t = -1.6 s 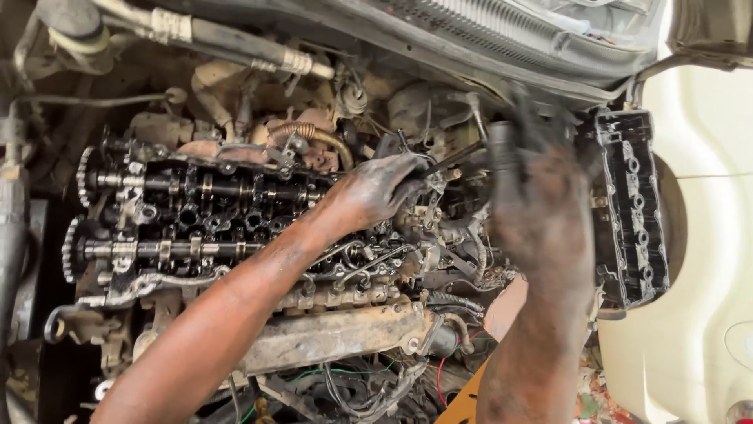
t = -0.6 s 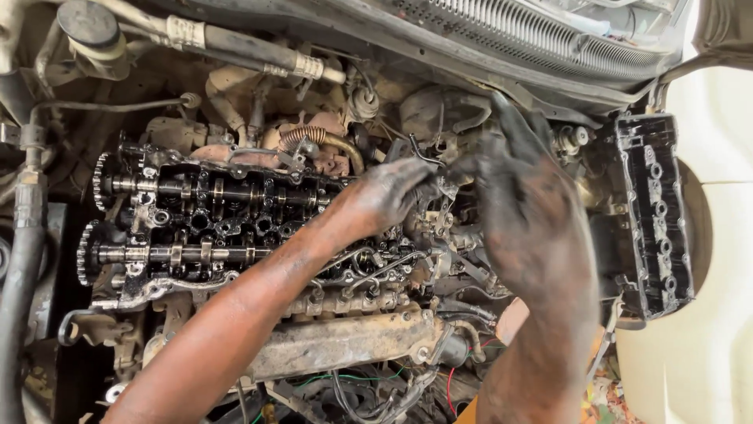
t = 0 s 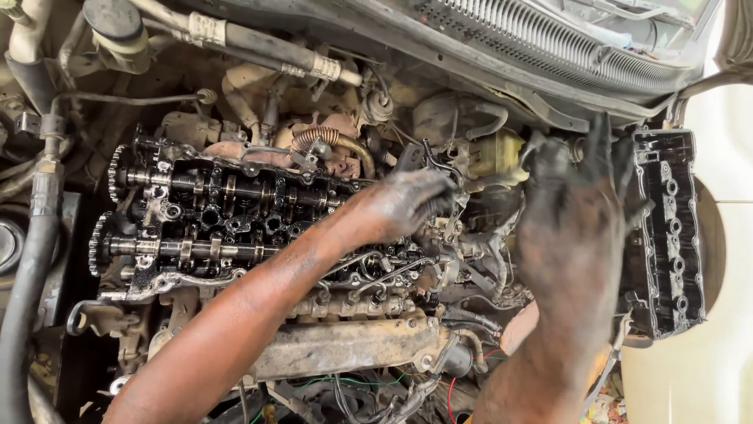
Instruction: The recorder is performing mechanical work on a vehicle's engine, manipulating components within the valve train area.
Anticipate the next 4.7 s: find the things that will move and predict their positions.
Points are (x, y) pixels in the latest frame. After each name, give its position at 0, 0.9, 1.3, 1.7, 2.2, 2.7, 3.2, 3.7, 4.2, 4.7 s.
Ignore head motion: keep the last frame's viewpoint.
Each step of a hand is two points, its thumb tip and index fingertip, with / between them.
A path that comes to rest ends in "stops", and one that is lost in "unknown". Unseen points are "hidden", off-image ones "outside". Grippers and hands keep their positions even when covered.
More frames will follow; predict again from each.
metal T-handle socket wrench: (468, 186) (460, 169) (442, 174) (433, 150) (448, 153) (433, 148) (469, 144) (483, 157) (473, 158) (479, 144)
left hand: (427, 207)/(440, 187) (412, 206)/(433, 180) (382, 207)/(411, 183) (379, 186)/(402, 160) (399, 189)/(419, 165) (411, 178)/(428, 151) (440, 180)/(448, 143) (448, 178)/(462, 151) (449, 184)/(466, 155) (449, 185)/(470, 140)
right hand: (551, 155)/(511, 167) (522, 147)/(518, 150) (507, 157)/(490, 136) (492, 132)/(493, 107) (496, 137)/(503, 97) (474, 111)/(462, 99) (498, 135)/(506, 116) (537, 98)/(511, 133) (519, 108)/(491, 126) (556, 119)/(505, 137)

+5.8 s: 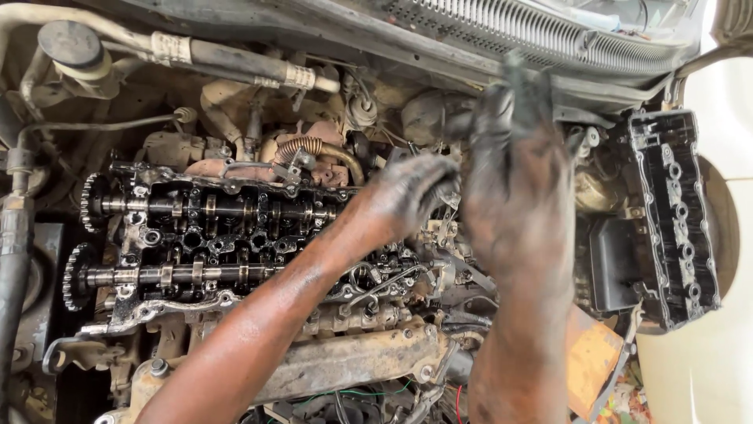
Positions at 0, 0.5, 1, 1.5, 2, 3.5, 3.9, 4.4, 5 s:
metal T-handle socket wrench: (459, 163) (448, 149) (458, 148) (452, 141) (441, 145) (415, 132) (414, 130) stops
left hand: (434, 196)/(452, 156) (435, 186)/(448, 151) (435, 179)/(446, 155) (434, 177)/(444, 156) (420, 177)/(430, 147) (416, 160)/(415, 128) (418, 160)/(413, 128) (414, 160)/(412, 122) (414, 153)/(415, 124)
right hand: (505, 108)/(507, 59) (515, 115)/(482, 98) (519, 116)/(541, 61) (539, 111)/(544, 87) (419, 188)/(417, 187) (385, 223)/(387, 223) (382, 222)/(380, 215) (369, 212)/(379, 205) (390, 214)/(385, 218)

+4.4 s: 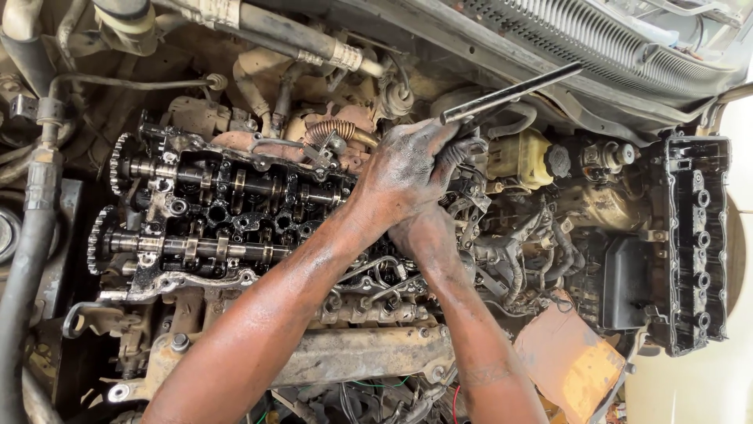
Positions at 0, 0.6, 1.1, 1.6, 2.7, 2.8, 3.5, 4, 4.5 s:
metal T-handle socket wrench: (456, 127) (454, 128) (439, 129) hidden (282, 131) (281, 138) (306, 139) (323, 127) (346, 138)
small dark engine bolt: hidden hidden (525, 332) (499, 417) hidden hidden hidden hidden hidden
left hand: (453, 160)/(459, 122) (455, 154)/(459, 124) (459, 164)/(466, 149) (469, 213)/(472, 197) (300, 162)/(308, 146) (294, 171)/(305, 151) (337, 190)/(333, 148) (330, 171)/(333, 145) (332, 182)/(341, 149)
right hand: (391, 207)/(400, 201) (409, 211)/(403, 214) (535, 352)/(535, 334) outside/(522, 423) (528, 395)/(534, 382) (519, 370)/(526, 354) (318, 126)/(329, 27) (295, 115)/(307, 56) (371, 126)/(384, 153)

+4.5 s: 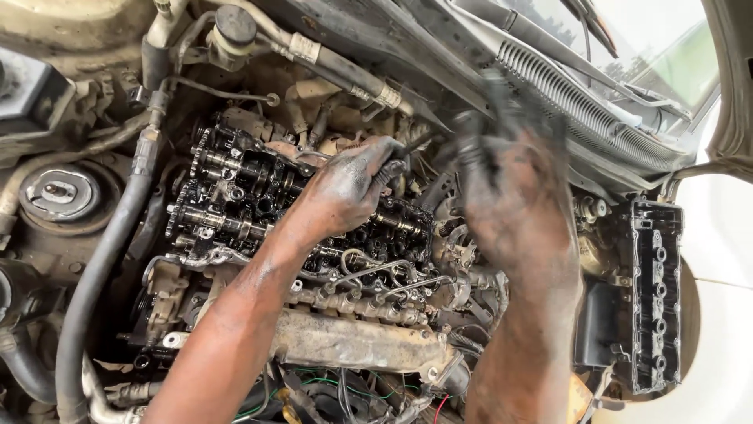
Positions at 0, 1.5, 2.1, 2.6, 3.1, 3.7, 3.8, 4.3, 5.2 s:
metal T-handle socket wrench: (414, 144) (429, 176) (424, 157) (429, 156) (434, 168) (430, 167) (427, 164) (428, 161) (390, 126)
left hand: (386, 181)/(398, 156) (392, 193)/(411, 165) (398, 179)/(407, 158) (394, 185)/(406, 154) (412, 188)/(418, 164) (406, 188)/(413, 160) (403, 188)/(412, 161) (400, 191)/(413, 163) (366, 163)/(383, 123)
right hand: (458, 129)/(445, 156) (455, 119)/(433, 151) (480, 141)/(461, 115) (487, 157)/(454, 180) (480, 116)/(487, 120) (479, 100)/(457, 130) (442, 122)/(433, 134) (478, 143)/(446, 150) (338, 214)/(349, 216)

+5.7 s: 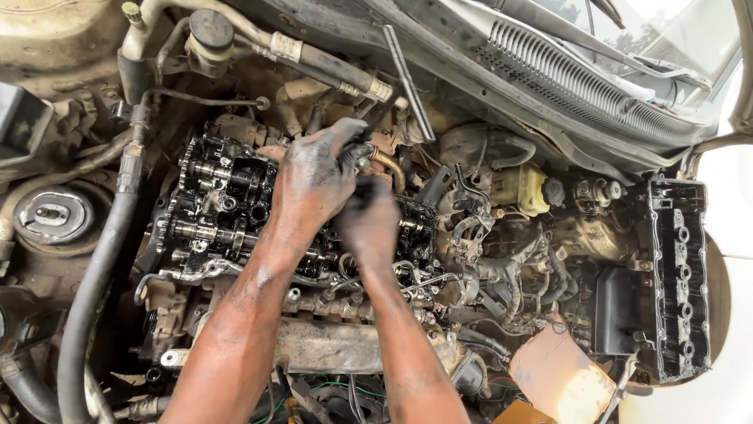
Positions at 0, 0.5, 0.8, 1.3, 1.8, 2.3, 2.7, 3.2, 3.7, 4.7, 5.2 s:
metal T-handle socket wrench: (374, 120) (354, 127) (374, 120) (372, 128) (398, 134) (380, 129) (379, 130) (383, 130) (379, 125) (370, 121) (372, 124)
left hand: (354, 155)/(363, 127) (364, 153)/(365, 128) (357, 152)/(362, 120) (354, 162)/(368, 125) (371, 165)/(385, 128) (364, 154)/(375, 120) (361, 158)/(374, 118) (359, 159)/(375, 120) (366, 153)/(373, 114) (370, 151)/(372, 115) (371, 153)/(375, 121)
right hand: (360, 199)/(362, 185) (372, 82)/(422, 50) (379, 76)/(387, 62) (364, 58)/(343, 54) (419, 63)/(433, 70) (397, 113)/(397, 99) (396, 99)/(391, 61) (400, 99)/(397, 63) (405, 105)/(392, 85) (404, 154)/(392, 144) (399, 139)/(389, 134)

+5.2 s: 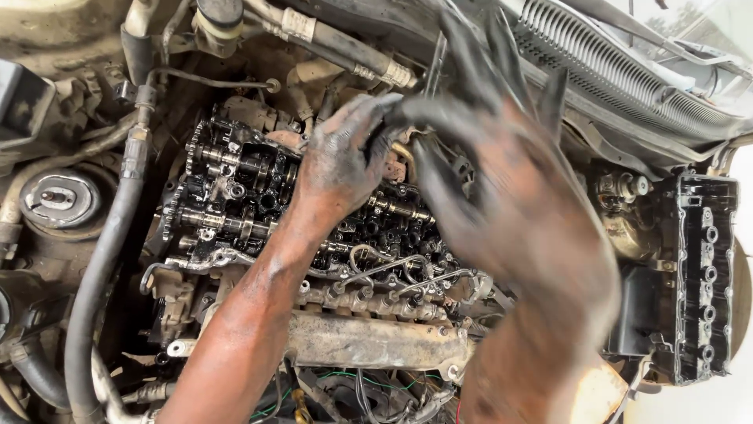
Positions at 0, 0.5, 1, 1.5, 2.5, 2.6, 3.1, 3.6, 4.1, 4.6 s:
metal T-handle socket wrench: (402, 108) (415, 112) (422, 113) (433, 139) (399, 112) (415, 119) (429, 131) (404, 105) (420, 111) (393, 98)
left hand: (395, 140)/(402, 106) (400, 143)/(410, 107) (407, 146)/(415, 112) (408, 160)/(419, 132) (395, 144)/(398, 114) (396, 150)/(404, 114) (400, 157)/(412, 115) (398, 141)/(400, 107) (388, 142)/(402, 105) (395, 135)/(398, 100)
right hand: (437, 126)/(424, 120) (452, 95)/(424, 96) (441, 80)/(447, 69) (483, 90)/(466, 111) (467, 125)/(446, 151) (475, 97)/(455, 126) (500, 96)/(472, 128) (497, 122)/(472, 117) (487, 98)/(461, 129) (495, 103)/(463, 133)

